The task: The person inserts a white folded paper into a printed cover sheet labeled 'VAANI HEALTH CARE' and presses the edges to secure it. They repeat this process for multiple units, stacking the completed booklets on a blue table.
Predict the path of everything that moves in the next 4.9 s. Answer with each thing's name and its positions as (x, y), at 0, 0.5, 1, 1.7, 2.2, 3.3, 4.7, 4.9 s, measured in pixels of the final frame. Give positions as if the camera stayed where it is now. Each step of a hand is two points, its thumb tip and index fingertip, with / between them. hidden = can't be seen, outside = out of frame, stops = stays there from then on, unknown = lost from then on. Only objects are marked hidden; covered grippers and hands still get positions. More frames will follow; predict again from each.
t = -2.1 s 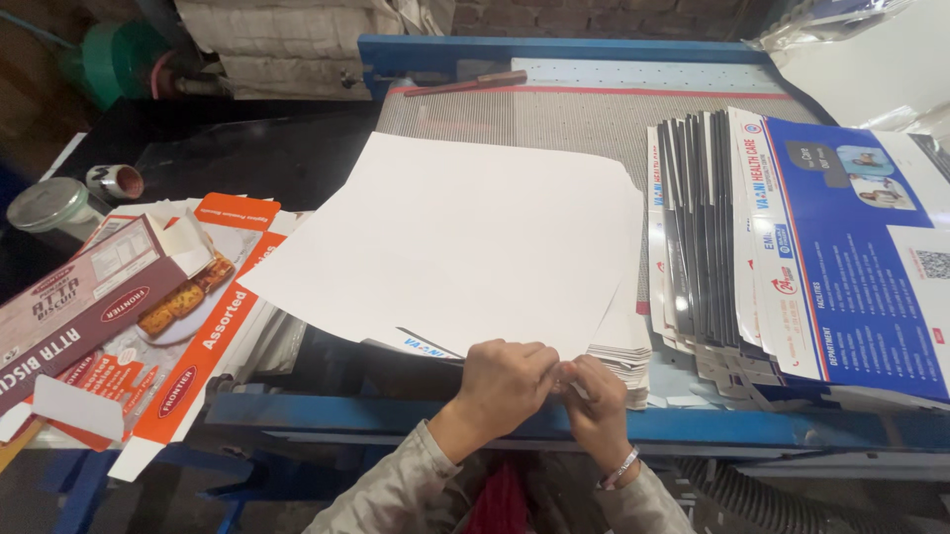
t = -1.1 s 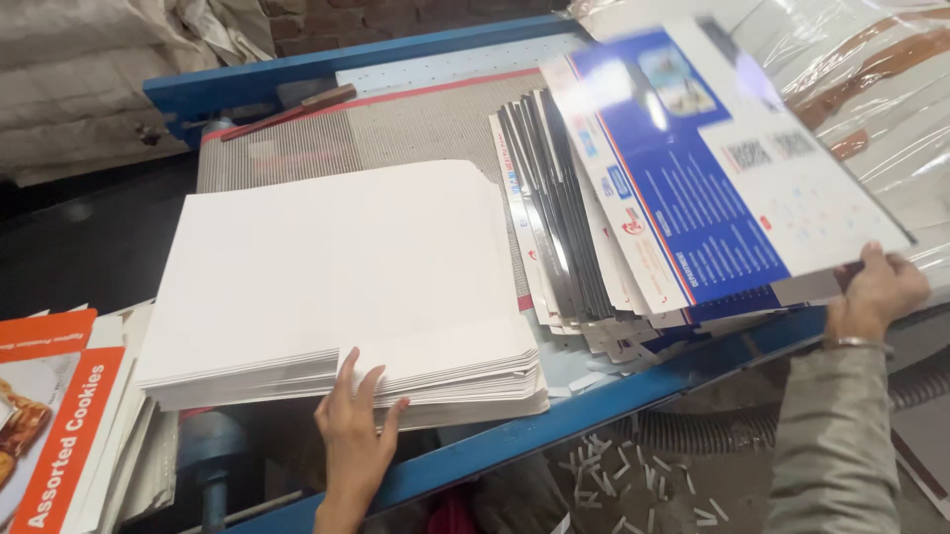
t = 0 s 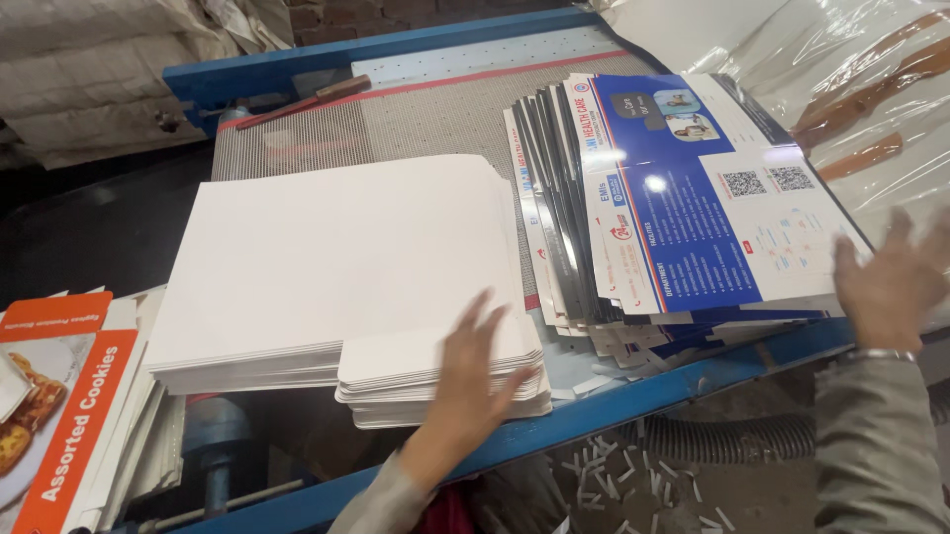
white and blue printed folder sheet: (705, 193) (699, 198) (693, 201) stops
white and blue printed folder sheet: (349, 264) (349, 264) (349, 264) (349, 264) (349, 264) (339, 283) stops
left hand: (529, 374)/(499, 313) (674, 331)/(611, 280) (659, 306)/(598, 274) (601, 357)/(551, 263) (445, 436)/(396, 345) (465, 358)/(469, 341) (458, 368)/(464, 353) (459, 368)/(464, 353)
right hand: (838, 247)/(895, 226) (750, 225)/(784, 205) (744, 226)/(787, 207) (729, 216)/(784, 181) (490, 421)/(494, 333) (470, 350)/(468, 340) (465, 359)/(474, 355) (467, 363)/(479, 352)

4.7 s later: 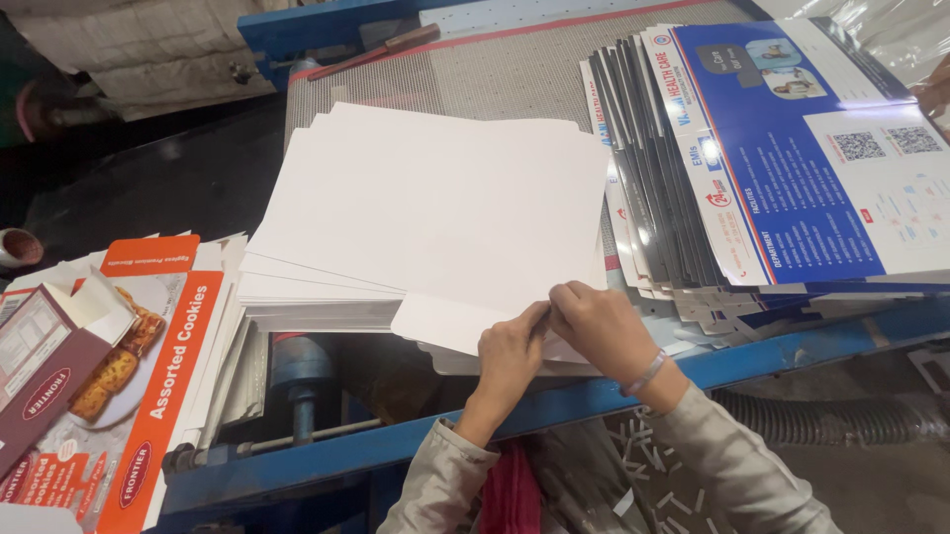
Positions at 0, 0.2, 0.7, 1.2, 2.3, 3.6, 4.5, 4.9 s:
white and blue printed folder sheet: (441, 223) (440, 224) (428, 223) (432, 208) (429, 208) (433, 196) (421, 236) (425, 233)
left hand: (545, 320)/(549, 306) (545, 321)/(550, 306) (538, 312)/(537, 307) (489, 310)/(493, 281) (486, 293)/(481, 231) (566, 248)/(554, 182) (564, 378)/(546, 332) (550, 349)/(537, 357)
right hand: (554, 311)/(564, 307) (555, 315)/(570, 305) (670, 366)/(667, 340) (577, 285)/(575, 280) (466, 310)/(444, 261) (520, 248)/(516, 191) (555, 349)/(554, 338) (557, 368)/(555, 350)

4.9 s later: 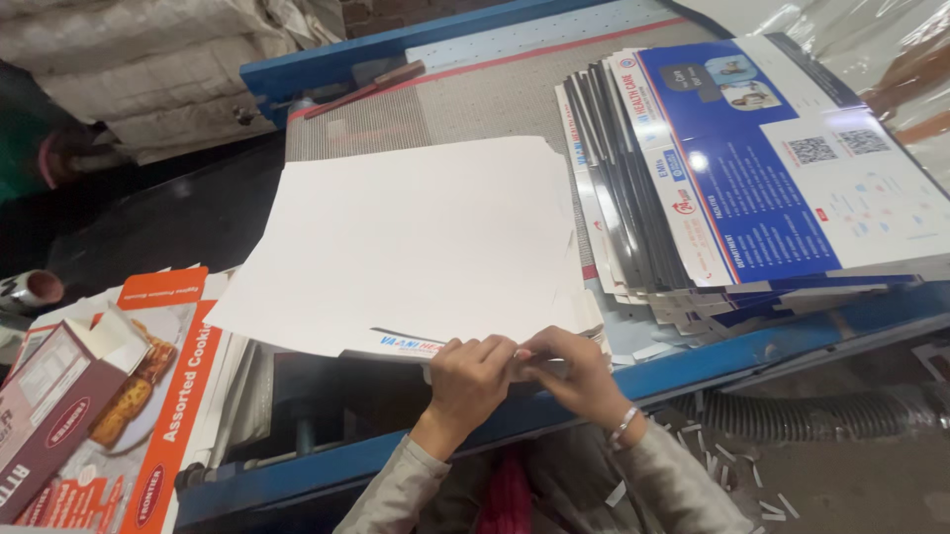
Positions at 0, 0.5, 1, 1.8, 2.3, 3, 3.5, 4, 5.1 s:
white and blue printed folder sheet: (408, 249) (428, 241) (703, 107) (770, 155) (783, 122) (939, 83) (788, 142) (780, 158) (759, 166)
left hand: (522, 351)/(509, 359) (433, 348)/(437, 338) (444, 334)/(390, 288) (453, 338)/(429, 309) (454, 340)/(435, 315) (446, 337)/(430, 312) (448, 336)/(431, 311) (434, 324)/(426, 310) (415, 334)/(412, 319)
right hand: (532, 369)/(528, 352) (545, 349)/(537, 342) (919, 144)/(927, 157) (932, 239)/outside outside outside (923, 232)/outside (815, 152)/(876, 126) (798, 156)/(843, 139)

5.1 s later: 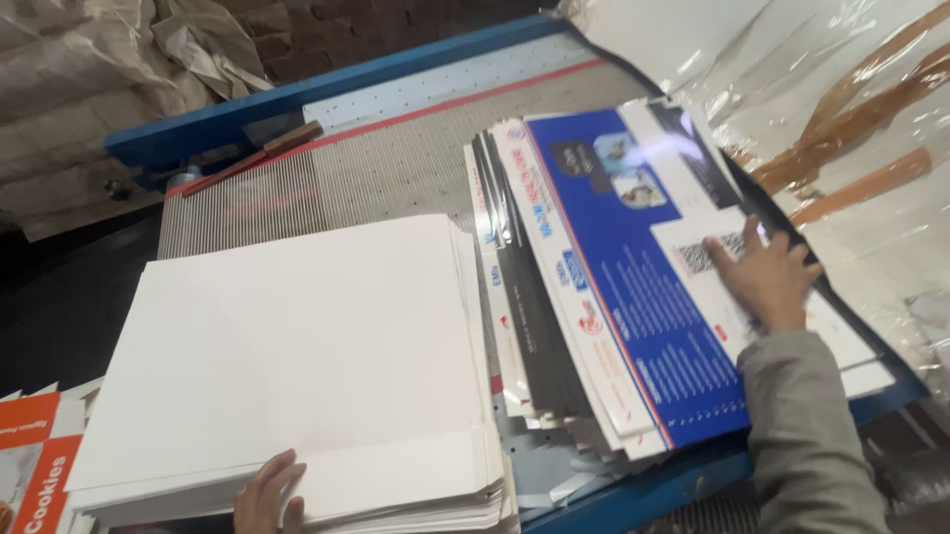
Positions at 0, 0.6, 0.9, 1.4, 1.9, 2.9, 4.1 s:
white and blue printed folder sheet: (668, 260) (670, 243) (653, 265) (645, 271) stops
white and blue printed folder sheet: (297, 363) (297, 363) (297, 363) (297, 363) (286, 387) (304, 377) (309, 372)
left hand: (294, 495)/(299, 466) (302, 495)/(302, 469) (306, 507)/(303, 480) outside/(324, 500) outside/(411, 526) (395, 526)/(399, 513) (385, 520)/(385, 511)
right hand: (709, 242)/(755, 218) (716, 231)/(768, 213) (708, 245)/(757, 220) (469, 498)/(455, 414) (437, 517)/(438, 503) (389, 528)/(388, 517) outside/(523, 530)

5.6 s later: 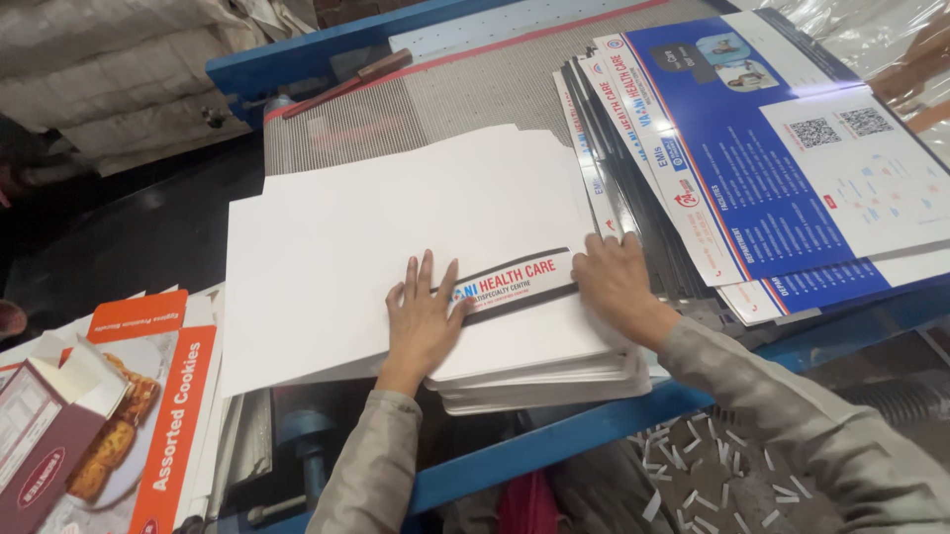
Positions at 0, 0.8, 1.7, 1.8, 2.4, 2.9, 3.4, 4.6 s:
white and blue printed folder sheet: (408, 267) (412, 246) (422, 274) (420, 286) (457, 292) (444, 292) (443, 316) (787, 153)
left hand: (469, 298)/(454, 261) (475, 303)/(469, 263) (536, 398)/(518, 330) (553, 408)/(542, 355) (512, 392)/(520, 379) (560, 391)/(541, 382) (548, 397)/(540, 408) (487, 397)/(473, 342)
right hand: (579, 275)/(586, 275) (494, 265)/(493, 209) (562, 390)/(551, 369) (558, 373)/(562, 365) (571, 367)/(577, 372) (565, 347)/(573, 369) (578, 401)/(574, 390) outside

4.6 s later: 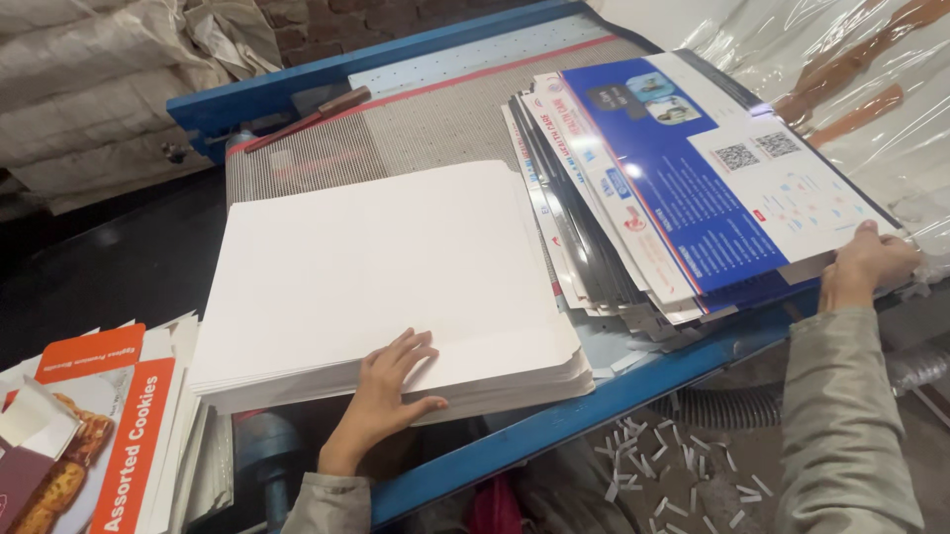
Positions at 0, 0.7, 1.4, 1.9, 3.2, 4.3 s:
white and blue printed folder sheet: (383, 274) (383, 274) (362, 280) (366, 277) (369, 276) (365, 267)
left hand: (448, 406)/(433, 354) (491, 420)/(460, 334) (522, 318)/(506, 316) (516, 326)/(511, 313) (512, 330)/(514, 312) (445, 347)/(436, 315)
right hand: (870, 211)/(862, 227) (714, 250)/(720, 225) (517, 306)/(522, 298) (521, 320)/(521, 306) (517, 319)/(522, 309) (530, 312)/(532, 305)

